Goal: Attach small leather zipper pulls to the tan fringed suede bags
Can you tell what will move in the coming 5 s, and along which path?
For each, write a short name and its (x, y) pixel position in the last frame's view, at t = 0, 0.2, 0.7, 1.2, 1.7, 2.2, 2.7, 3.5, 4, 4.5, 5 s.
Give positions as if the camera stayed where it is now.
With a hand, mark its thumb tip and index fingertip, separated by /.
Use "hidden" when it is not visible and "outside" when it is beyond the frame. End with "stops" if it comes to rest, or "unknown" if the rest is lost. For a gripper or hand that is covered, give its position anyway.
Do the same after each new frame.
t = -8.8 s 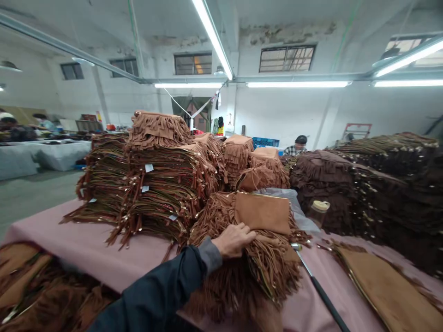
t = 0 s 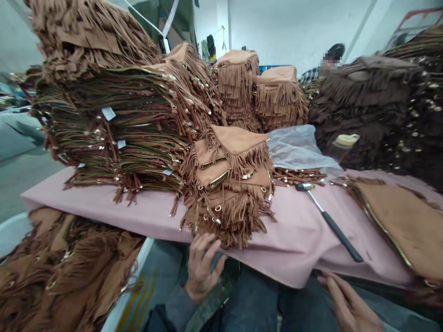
stack of tan fringed suede bags: (230, 184) (228, 186) (229, 176) (224, 176) (219, 182) (227, 177) stops
small mallet with black handle: (325, 216) (325, 216) (325, 216) (327, 213) (338, 210) (340, 211) (335, 209) (354, 205) (359, 201) (354, 206) (352, 206)
clear plastic bag: (298, 149) (298, 149) (298, 149) (298, 149) (298, 149) (298, 149) (298, 149) (300, 138) (312, 133) (300, 140) (300, 140)
left hand: (222, 256)/(222, 243) (216, 225)/(213, 209) (199, 201)/(202, 192) (200, 202)/(199, 193) (198, 201)/(197, 194) (197, 215)/(207, 209) (284, 190)/(282, 187) (292, 145)/(291, 150) (324, 140)/(319, 146) (279, 193)/(280, 194) (289, 187)/(292, 184)
right hand: (321, 276)/(316, 263) (283, 224)/(281, 212) (235, 208)/(234, 201) (334, 221)/(333, 211) (335, 219)/(332, 209) (333, 219)/(334, 213) (333, 218)/(331, 213) (334, 216)/(333, 207) (334, 216)/(334, 206) (332, 217)/(333, 209) (332, 217)/(333, 210)

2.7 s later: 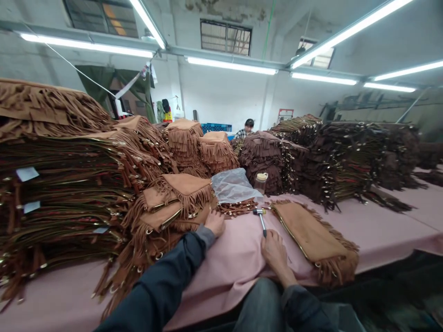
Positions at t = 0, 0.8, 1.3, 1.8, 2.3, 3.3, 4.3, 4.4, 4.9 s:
tan fringed suede bag: (187, 186) (187, 186) (187, 186) (187, 186) (187, 186) (187, 186) (188, 188) (194, 198) (233, 250)
small mallet with black handle: (264, 231) (270, 224) (270, 220) (268, 225) (267, 225) (268, 225) (281, 217) stops
clear plastic bag: (233, 185) (237, 180) (242, 176) (236, 181) stops
left hand: (229, 224)/(229, 221) (232, 186)/(232, 190) (248, 181)/(247, 185) (228, 229)/(229, 229) (234, 220)/(237, 217) (209, 255)/(219, 245) (187, 204)/(191, 199) (197, 224)/(201, 219) (263, 274)/(262, 273)
right hand: (267, 239)/(267, 235) (268, 237)/(267, 229) (268, 237)/(267, 229) (267, 239)/(267, 231) (267, 238)/(268, 232) (268, 238)/(268, 232) (221, 229)/(217, 222) (227, 229)/(223, 226) (265, 240)/(257, 241)

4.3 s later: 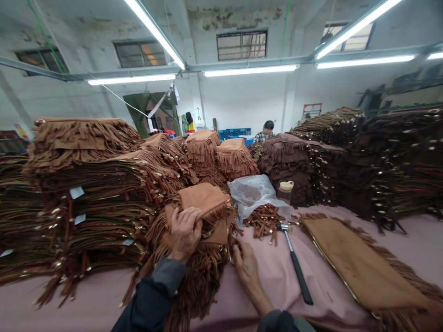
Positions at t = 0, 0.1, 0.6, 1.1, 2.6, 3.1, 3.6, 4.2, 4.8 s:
tan fringed suede bag: (203, 200) (208, 212) (252, 273) (272, 271) (242, 295) (246, 319) (246, 322) (247, 323) (246, 318)
left hand: (200, 221)/(203, 214) (210, 245)/(213, 239) (290, 314)/(288, 311) (245, 265)/(243, 251) (275, 232)/(274, 235) (275, 256)/(276, 256) (273, 257)/(273, 258) (269, 255)/(270, 250) (267, 249)/(272, 249)
right hand: (237, 247)/(234, 238) (244, 248)/(240, 244) (291, 268)/(280, 266) (310, 269)/(305, 262) unknown

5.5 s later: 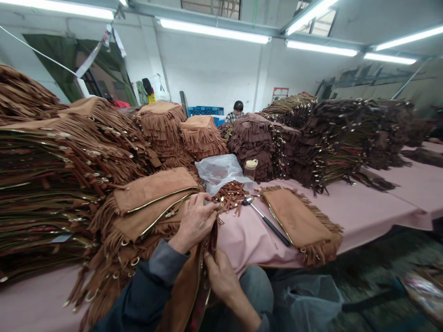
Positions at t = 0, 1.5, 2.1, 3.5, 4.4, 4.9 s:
tan fringed suede bag: (190, 281) (208, 282) (208, 278) (208, 279) (210, 282) (212, 286)
small leather zipper pull: hidden hidden (229, 224) (232, 219) (243, 216) (233, 220)
left hand: (215, 213)/(219, 212) (229, 217)/(231, 223) (228, 223)/(228, 225) stops

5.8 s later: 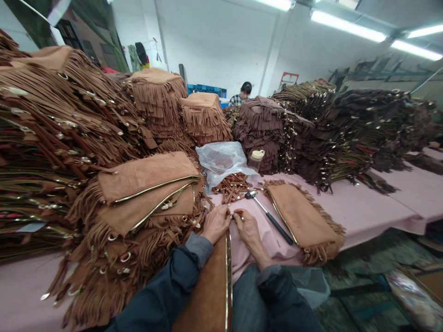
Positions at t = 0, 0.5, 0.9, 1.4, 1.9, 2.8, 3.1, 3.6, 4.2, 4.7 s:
tan fringed suede bag: (211, 286) (211, 287) (211, 286) (211, 286) (210, 286) (209, 280) (211, 267) (272, 267) (360, 211) (305, 210)
small mallet with black handle: (269, 215) (269, 215) (269, 215) (268, 214) (256, 237) (257, 223) stops
small leather zipper pull: (234, 215) (234, 214) (232, 217) (232, 216) (230, 215) (228, 213) (226, 206) hidden hidden hidden
left hand: (227, 216)/(229, 216) (231, 220)/(231, 216) (230, 218)/(230, 217) (228, 218)/(229, 219) (228, 218)/(229, 218) (230, 214)/(226, 214) (229, 208)/(225, 209) (223, 208)/(223, 208) (225, 212)/(226, 214) (225, 212)/(226, 213)
right hand: (237, 215)/(234, 212) (235, 217)/(232, 214) (237, 218)/(234, 216) (270, 219)/(271, 215) (262, 244)/(255, 229) (247, 233)/(243, 224) (213, 267)/(218, 239) (287, 248)/(278, 228) (368, 199)/(370, 182) (291, 208)/(287, 205)

